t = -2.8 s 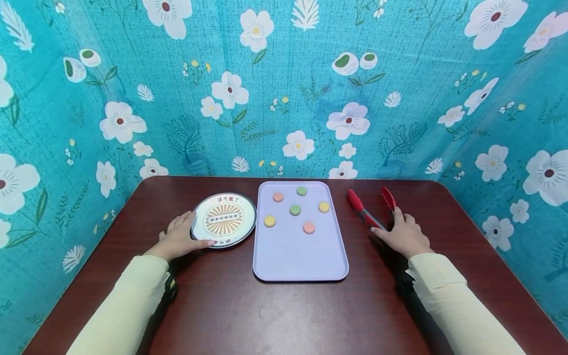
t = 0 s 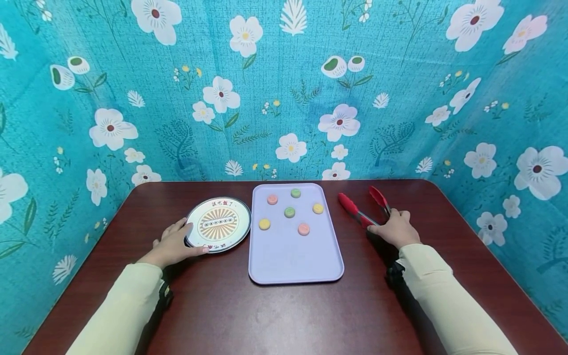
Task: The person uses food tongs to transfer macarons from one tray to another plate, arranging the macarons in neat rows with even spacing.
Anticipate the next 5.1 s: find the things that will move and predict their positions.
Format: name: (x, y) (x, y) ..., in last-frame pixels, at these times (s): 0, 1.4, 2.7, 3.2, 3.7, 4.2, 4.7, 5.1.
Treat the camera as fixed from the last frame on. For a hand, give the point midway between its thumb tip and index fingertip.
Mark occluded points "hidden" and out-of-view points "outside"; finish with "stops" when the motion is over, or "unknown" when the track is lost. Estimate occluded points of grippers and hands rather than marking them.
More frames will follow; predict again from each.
red-tipped metal tongs: (375, 216) (377, 213) (369, 211) (364, 208) (357, 207) (352, 209) (347, 210) (344, 212)
right hand: (385, 224) (388, 218) (377, 215) (373, 211) (369, 211) (364, 214) (358, 213) (356, 216)

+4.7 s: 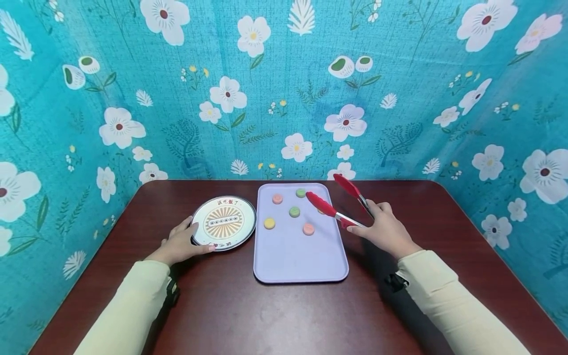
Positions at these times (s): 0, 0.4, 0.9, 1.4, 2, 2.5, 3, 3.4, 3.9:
red-tipped metal tongs: (352, 211) (350, 212) (347, 214) (344, 216) (335, 220) (332, 223) (324, 230) (317, 232) (314, 234)
right hand: (364, 214) (362, 217) (359, 219) (355, 220) (347, 225) (342, 229) (336, 234) (329, 236) (327, 238)

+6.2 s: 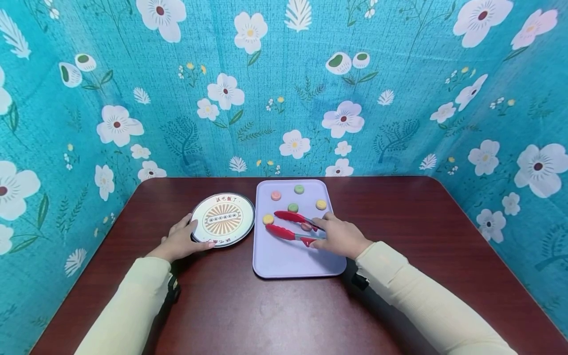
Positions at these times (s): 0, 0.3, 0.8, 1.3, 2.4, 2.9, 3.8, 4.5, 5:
red-tipped metal tongs: (304, 231) (302, 230) (301, 229) (301, 229) (300, 218) (298, 212) (296, 208) (289, 207) (285, 205)
yellow macaron: (268, 219) (268, 219) (267, 219) (267, 219) (266, 206) (263, 199) (260, 193) (254, 192) (249, 192)
right hand: (315, 236) (314, 236) (312, 235) (313, 234) (313, 224) (310, 218) (307, 212) (301, 210) (296, 209)

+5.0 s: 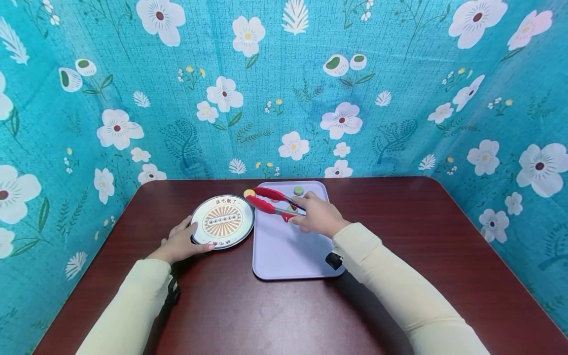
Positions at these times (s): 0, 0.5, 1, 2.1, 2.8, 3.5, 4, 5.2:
red-tipped metal tongs: (284, 206) (280, 204) (276, 203) (263, 204) (256, 207) (250, 211) (247, 213) (244, 216)
yellow macaron: (248, 193) (245, 192) (241, 190) (228, 192) (223, 195) (218, 199) (217, 202) (216, 206)
right hand: (295, 210) (290, 209) (286, 207) (272, 207) (266, 211) (260, 214) (258, 216) (254, 219)

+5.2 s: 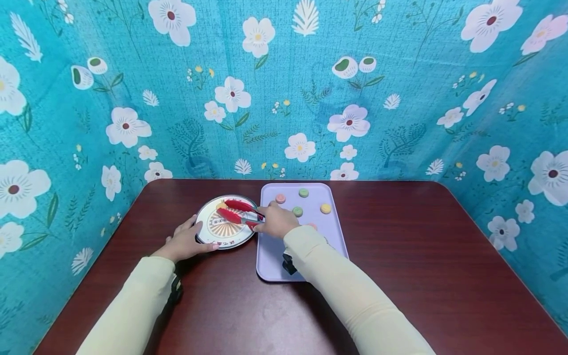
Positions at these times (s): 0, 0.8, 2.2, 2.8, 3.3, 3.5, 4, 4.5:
red-tipped metal tongs: (249, 217) (248, 216) (250, 215) (251, 214) (254, 212) (257, 213) (264, 214) (272, 215)
right hand: (259, 220) (258, 218) (261, 218) (263, 217) (267, 216) (269, 216) (276, 218) (283, 219)

